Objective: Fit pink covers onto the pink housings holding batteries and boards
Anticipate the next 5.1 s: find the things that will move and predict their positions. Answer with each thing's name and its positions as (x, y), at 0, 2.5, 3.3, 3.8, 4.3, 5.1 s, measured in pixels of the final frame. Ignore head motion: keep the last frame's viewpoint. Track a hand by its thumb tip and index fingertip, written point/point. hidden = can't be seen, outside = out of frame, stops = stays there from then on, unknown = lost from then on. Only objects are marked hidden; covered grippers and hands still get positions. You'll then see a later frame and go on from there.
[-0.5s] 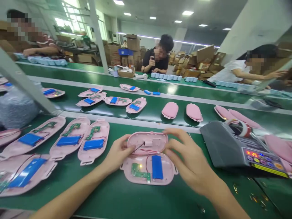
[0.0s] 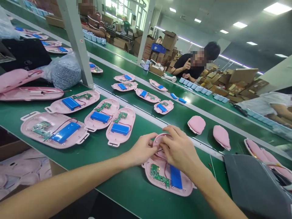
pink cover: (161, 141) (205, 127) stops
pink housing with battery and board: hidden (186, 159) (181, 172) (176, 177) stops
left hand: (163, 149)/(163, 144) (189, 153)/(175, 143) (179, 156)/(173, 156) (170, 148)/(174, 151) (177, 155)/(175, 147) (207, 177)/(175, 145)

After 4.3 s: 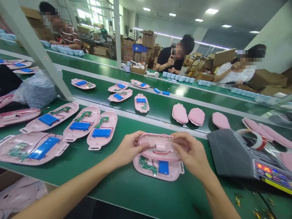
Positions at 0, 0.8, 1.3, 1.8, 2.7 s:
pink cover: (160, 146) (161, 150) (159, 149) (157, 149) (158, 154)
left hand: (150, 145)/(150, 138) (170, 158)/(148, 137) unknown
right hand: (174, 144)/(171, 141) (155, 148)/(160, 146) unknown

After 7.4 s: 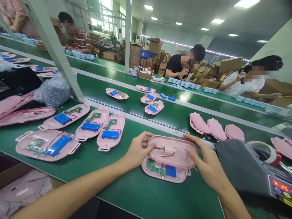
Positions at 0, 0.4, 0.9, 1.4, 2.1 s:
pink cover: (172, 151) (163, 150) hidden hidden (161, 152)
right hand: (180, 147)/(177, 137) (159, 140)/(159, 143) outside (291, 212)/(282, 214) (159, 147)/(159, 150)

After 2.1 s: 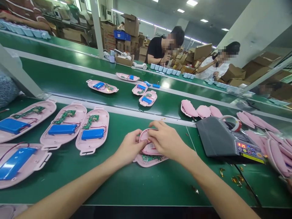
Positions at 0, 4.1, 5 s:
pink cover: (153, 142) (189, 106) (189, 106)
pink housing with battery and board: hidden (166, 145) (158, 153)
left hand: (152, 140)/(146, 140) (154, 136)/(158, 140) (154, 136)/(153, 135)

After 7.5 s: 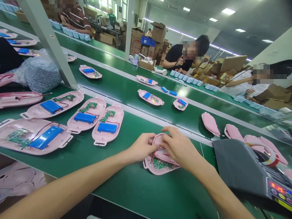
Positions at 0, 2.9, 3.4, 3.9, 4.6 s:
pink cover: (166, 149) (185, 116) stops
pink housing with battery and board: hidden (174, 181) (173, 179) (150, 168) (156, 154)
left hand: (166, 147)/(163, 145) (167, 177)/(157, 153) (171, 170)/(176, 161) (140, 175)/(145, 160) (145, 142)/(146, 146)

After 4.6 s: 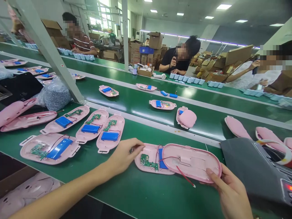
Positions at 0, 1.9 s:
pink housing with battery and board: (155, 159) (160, 164)
pink cover: (192, 162) (163, 148)
left hand: (143, 147)/(145, 151) (154, 145)/(153, 139)
right hand: (205, 166)/(203, 159) (276, 197)/(267, 199)

